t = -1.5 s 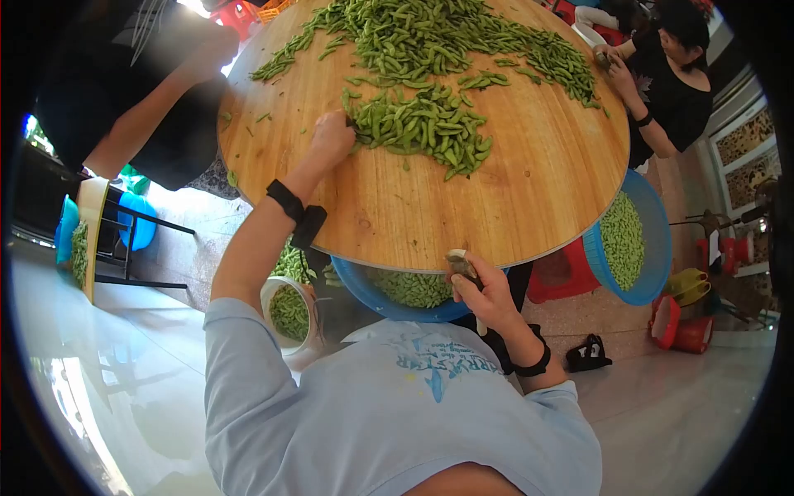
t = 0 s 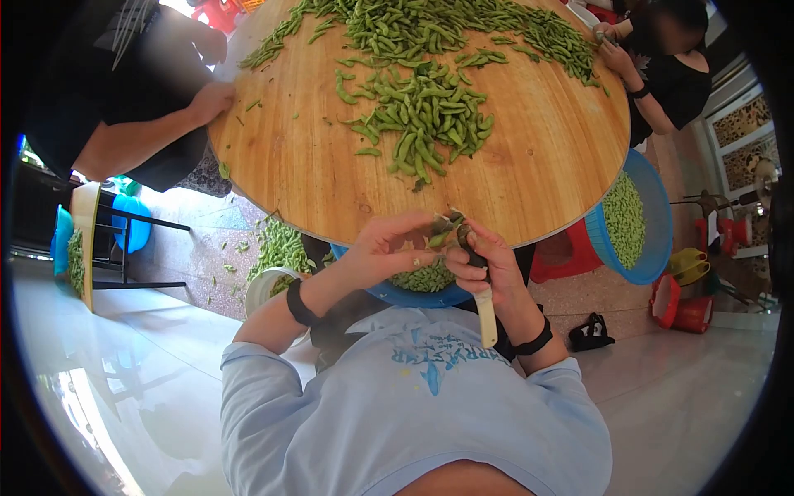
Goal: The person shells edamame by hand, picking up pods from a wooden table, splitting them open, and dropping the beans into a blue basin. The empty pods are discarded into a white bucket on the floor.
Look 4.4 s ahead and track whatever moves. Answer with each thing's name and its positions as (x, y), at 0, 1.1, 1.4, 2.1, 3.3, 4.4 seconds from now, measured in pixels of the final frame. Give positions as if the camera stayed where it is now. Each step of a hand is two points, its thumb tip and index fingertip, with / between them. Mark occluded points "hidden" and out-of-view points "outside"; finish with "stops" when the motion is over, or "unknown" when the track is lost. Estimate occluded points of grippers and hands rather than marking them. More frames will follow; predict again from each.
small knife with cream handle: (484, 304) (472, 310) (473, 305) hidden (466, 291) hidden
green edamame pod: hidden hidden hidden hidden (440, 228) (442, 249)
left hand: (429, 255)/(438, 225) (437, 250)/(446, 239) (430, 247)/(438, 240) (353, 259)/(357, 249) (435, 234)/(439, 221) (433, 241)/(439, 239)
right hand: (475, 233)/(454, 216) (461, 262)/(444, 235) (458, 264)/(448, 236) (442, 278)/(443, 254) (466, 233)/(450, 208) (448, 261)/(442, 233)

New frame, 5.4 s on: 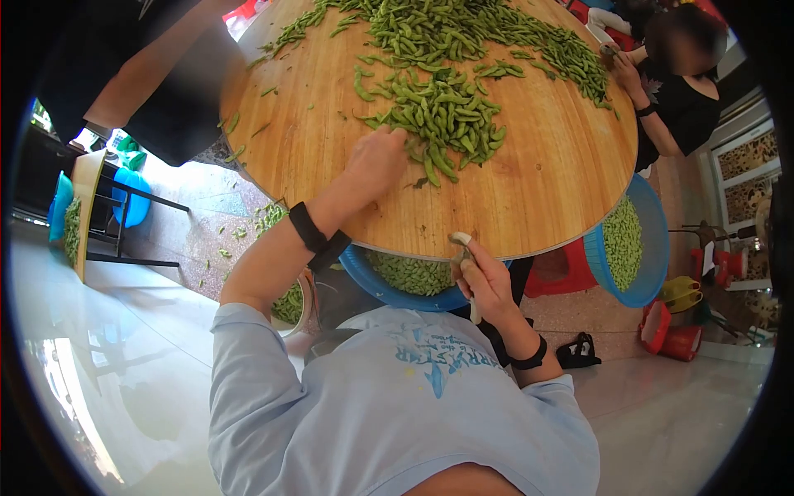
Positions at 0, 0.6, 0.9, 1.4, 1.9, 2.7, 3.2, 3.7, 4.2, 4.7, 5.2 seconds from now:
green edamame pod: hidden (449, 229) (448, 235) (452, 241) (456, 245) (451, 276) (448, 275) hidden hidden hidden hidden
green edamame pod: hidden hidden hidden hidden hidden hidden hidden hidden (421, 170) (463, 240) (459, 240)
left hand: (403, 151)/(397, 141) (438, 239)/(446, 227) (440, 245)/(448, 236) (438, 251)/(440, 237) (444, 255)/(443, 250) (443, 272)/(451, 275) (447, 288)/(448, 272) (367, 199)/(381, 186) (416, 178)/(425, 169) (450, 243)/(451, 242) (445, 249)/(452, 254)
right hand: (462, 267)/(454, 240) (470, 249)/(452, 219) (468, 249)/(450, 224) (467, 246)/(451, 238) (457, 260)/(454, 238) (455, 285)/(459, 268) (464, 273)/(468, 260) (442, 283)/(453, 273) (469, 260)/(462, 229) (473, 261)/(456, 231) (471, 260)/(453, 231)

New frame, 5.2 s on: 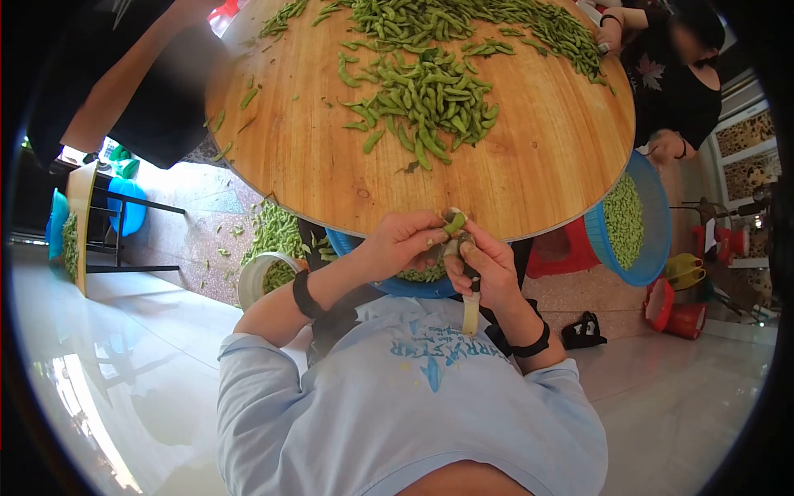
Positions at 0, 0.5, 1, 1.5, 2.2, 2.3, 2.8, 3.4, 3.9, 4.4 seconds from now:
green edamame pod: (454, 224) (454, 229) (458, 228) (459, 228) (387, 273) hidden hidden hidden hidden hidden
green edamame pod: (372, 141) (372, 141) (372, 141) (372, 141) (372, 141) (372, 141) (405, 176) (449, 225) (455, 233) (447, 229)
left hand: (440, 234)/(448, 239) (440, 234)/(438, 233) (448, 237)/(453, 221) (444, 238)/(447, 235) (374, 291)/(369, 282) (333, 270)/(333, 264) (366, 150)/(385, 138) (439, 231)/(437, 217) (442, 232)/(439, 225) (435, 239)/(434, 227)
right hand: (468, 245)/(448, 215) (464, 242)/(447, 226) (475, 236)/(456, 224) (467, 244)/(454, 219) (444, 270)/(443, 256) (440, 270)/(441, 258) (451, 262)/(443, 232) (465, 242)/(444, 217) (469, 245)/(448, 225) (465, 237)/(446, 227)

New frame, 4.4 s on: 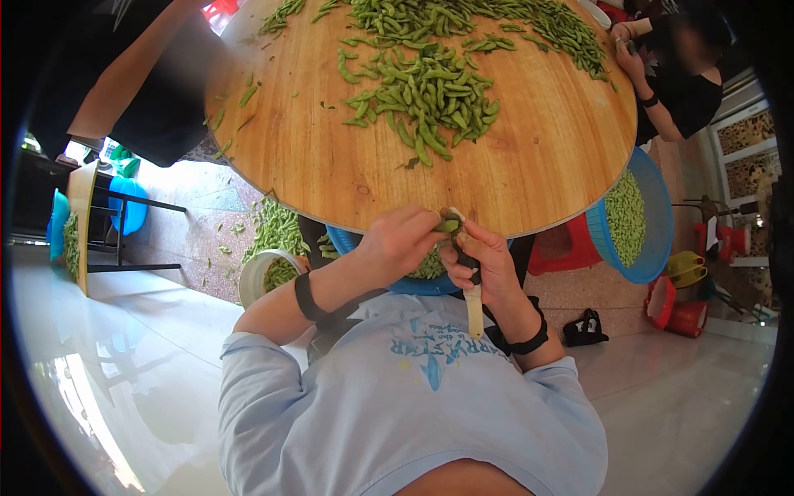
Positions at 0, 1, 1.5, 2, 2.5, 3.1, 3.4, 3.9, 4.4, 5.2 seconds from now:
small knife with cream handle: (473, 298) (463, 256) (463, 267) (463, 279) (463, 290) (468, 290) (473, 294) (472, 298) (471, 252) (459, 259)
green edamame pod: hidden hidden hidden hidden (441, 216) (441, 228) (443, 223) (451, 223) (446, 229) (438, 245)
left hand: (436, 236)/(434, 223) (427, 246)/(426, 223) (343, 274)/(343, 263) (353, 120)/(359, 108) (431, 218)/(437, 219) (427, 221)/(440, 222) (435, 230)/(435, 215) (438, 231)/(440, 226) (431, 239)/(439, 211) (425, 256)/(431, 218)
right hand: (466, 233)/(447, 224) (447, 247)/(451, 231) (445, 267)/(444, 251) (449, 257)/(445, 227) (455, 236)/(438, 205) (457, 241)/(436, 219) (461, 229)/(441, 218) (462, 237)/(445, 218) (448, 246)/(459, 222) (447, 255)/(449, 236)

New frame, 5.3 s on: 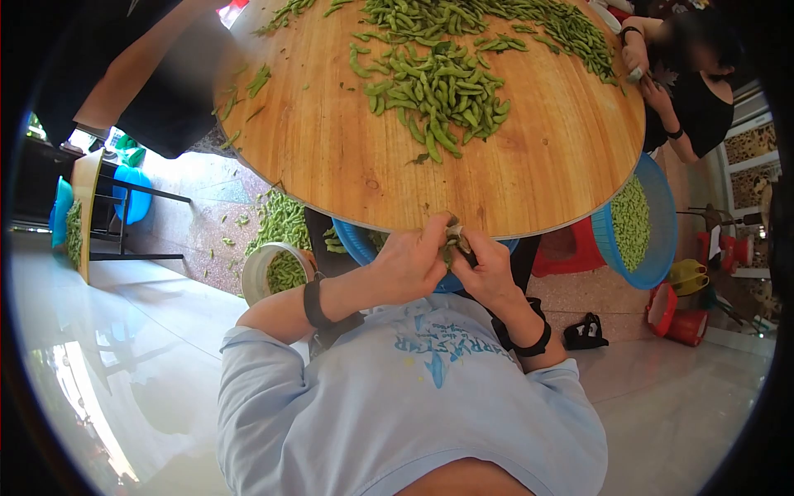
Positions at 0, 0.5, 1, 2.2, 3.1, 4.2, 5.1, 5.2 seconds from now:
small knife with cream handle: (468, 257) (457, 268) (480, 253) (467, 285) (476, 290) (478, 296) hidden hidden
green edamame pod: hidden hidden hidden (450, 205) (455, 216) (459, 218) (450, 248) (447, 248)
left hand: (435, 257)/(447, 220) (339, 233)/(350, 214) (412, 211)/(417, 198) (442, 220)/(443, 215) (437, 227)/(442, 217) (447, 225)/(453, 219) (436, 257)/(446, 246) (433, 257)/(445, 245)
right hand: (455, 254)/(457, 236) (452, 266)/(448, 248) (466, 249)/(469, 237) (465, 224)/(442, 206) (473, 226)/(451, 214) (478, 227)/(454, 212) (459, 248)/(462, 226) (457, 250)/(461, 227)

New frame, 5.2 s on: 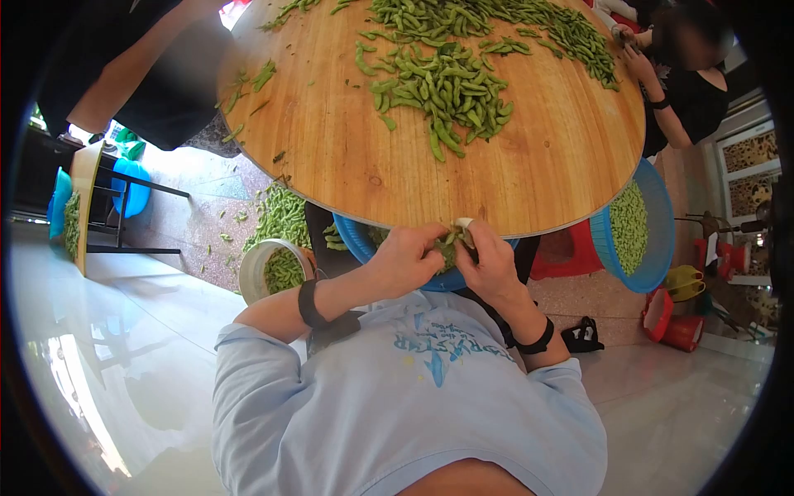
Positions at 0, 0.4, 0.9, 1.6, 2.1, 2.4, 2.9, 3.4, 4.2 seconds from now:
small knife with cream handle: hidden hidden hidden (488, 287) (471, 291) (474, 293) (482, 296) stops
green edamame pod: (449, 246) (441, 252) (378, 272) hidden hidden hidden hidden hidden hidden
green edamame pod: (435, 146) (435, 146) (435, 146) (442, 183) (446, 211) (450, 216) (456, 227) (456, 219) (465, 223)
left hand: (435, 254)/(447, 243) (431, 260)/(429, 257) (360, 283)/(366, 272) (424, 163)/(436, 153) (431, 226)/(435, 210) (436, 230)/(442, 218) (436, 236)/(446, 228) (444, 225)/(449, 211) (450, 238)/(457, 230)
right hand: (459, 248)/(464, 225) (450, 256)/(454, 232) (452, 267)/(449, 252) (482, 239)/(469, 217) (463, 227)/(441, 208) (469, 233)/(447, 211) (475, 238)/(451, 221) (474, 226)/(461, 220) (463, 237)/(478, 204)

